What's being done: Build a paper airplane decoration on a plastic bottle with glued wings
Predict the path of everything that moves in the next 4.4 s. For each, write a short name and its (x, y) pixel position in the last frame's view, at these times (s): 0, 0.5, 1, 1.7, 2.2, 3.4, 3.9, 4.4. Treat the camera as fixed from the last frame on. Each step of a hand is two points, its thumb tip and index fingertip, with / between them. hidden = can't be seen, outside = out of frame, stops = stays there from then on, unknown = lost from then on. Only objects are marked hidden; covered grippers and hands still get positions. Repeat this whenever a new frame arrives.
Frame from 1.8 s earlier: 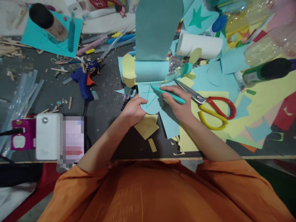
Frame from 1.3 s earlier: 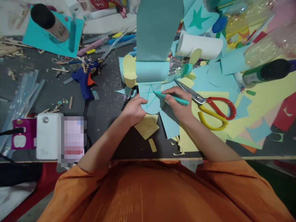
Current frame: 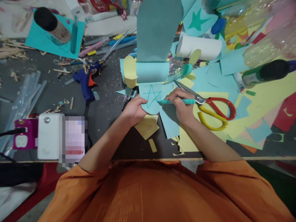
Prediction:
teal marker pen: (176, 102) (177, 104) (171, 100) (160, 102) (165, 104) (175, 106) (177, 107) (178, 93)
right hand: (171, 97)/(170, 105) (171, 98)/(171, 107) (167, 96)/(161, 97) (155, 104)/(150, 100) (160, 103)/(157, 105) (170, 102)/(169, 110) (171, 103)/(172, 110) (200, 79)/(174, 92)

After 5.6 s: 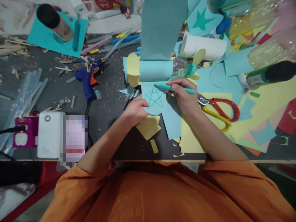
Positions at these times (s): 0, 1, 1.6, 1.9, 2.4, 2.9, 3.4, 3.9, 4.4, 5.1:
teal marker pen: (175, 89) (170, 94) (165, 97) (164, 97) (181, 87) (175, 90) (174, 91) (174, 93) (176, 91) (176, 90)
left hand: (149, 105)/(156, 83) (150, 105)/(156, 92) (150, 106)/(156, 92) (151, 105)/(156, 91) (150, 104)/(155, 94) (150, 104)/(155, 93) (150, 104)/(157, 91) (150, 104)/(157, 87) (150, 104)/(157, 89) (149, 105)/(155, 92)
right hand: (169, 86)/(168, 87) (164, 93)/(162, 93) (158, 98)/(157, 97) (157, 100)/(155, 97) (179, 83)/(175, 85) (169, 87)/(168, 88) (169, 87)/(168, 90) (168, 89)/(167, 92) (170, 88)/(169, 92) (171, 85)/(169, 89)

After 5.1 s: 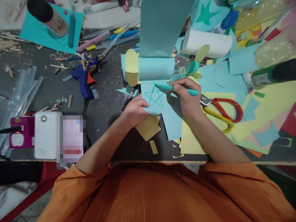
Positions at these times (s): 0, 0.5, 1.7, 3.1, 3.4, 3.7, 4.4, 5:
right hand: (171, 85)/(169, 88) (170, 87)/(169, 92) (165, 92)/(165, 91) stops

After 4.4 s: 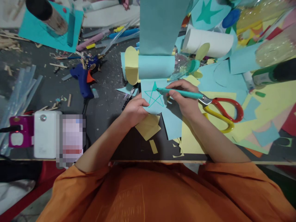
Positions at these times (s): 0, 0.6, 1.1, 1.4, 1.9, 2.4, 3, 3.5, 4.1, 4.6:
teal marker pen: (179, 93) (178, 93) (179, 93) (179, 93) (180, 93) (180, 93) (181, 89) (165, 100) stops
right hand: (166, 92)/(166, 92) (165, 92)/(165, 92) (167, 92)/(167, 92) (167, 92)/(166, 92) (168, 91)/(167, 92) (168, 91)/(167, 92) (169, 90)/(168, 86) (159, 99)/(156, 97) stops

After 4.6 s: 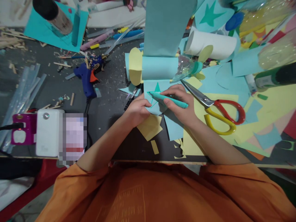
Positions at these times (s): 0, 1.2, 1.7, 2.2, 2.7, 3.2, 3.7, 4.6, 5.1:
right hand: (163, 99)/(159, 98) (164, 99)/(160, 99) (164, 98)/(161, 99) (166, 97)/(161, 97) (166, 97)/(162, 98) (167, 97)/(163, 98) (166, 98)/(162, 99) (168, 96)/(165, 97) (167, 98)/(163, 99)

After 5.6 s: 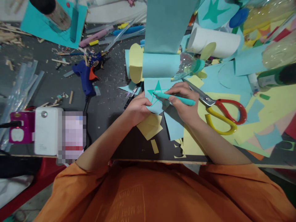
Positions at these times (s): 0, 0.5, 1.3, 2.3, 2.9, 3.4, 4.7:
teal marker pen: (175, 99) (176, 97) (177, 97) (177, 96) (192, 92) (181, 97) (185, 97)
left hand: (153, 105)/(159, 90) (152, 104)/(158, 90) (153, 104)/(159, 91) (153, 103)/(158, 92) (152, 103)/(154, 97) stops
right hand: (168, 96)/(165, 97) (170, 93)/(167, 96) (171, 93)/(167, 96) (172, 94)/(168, 96) (179, 85)/(176, 84) (165, 94)/(166, 93) (168, 94)/(169, 94)

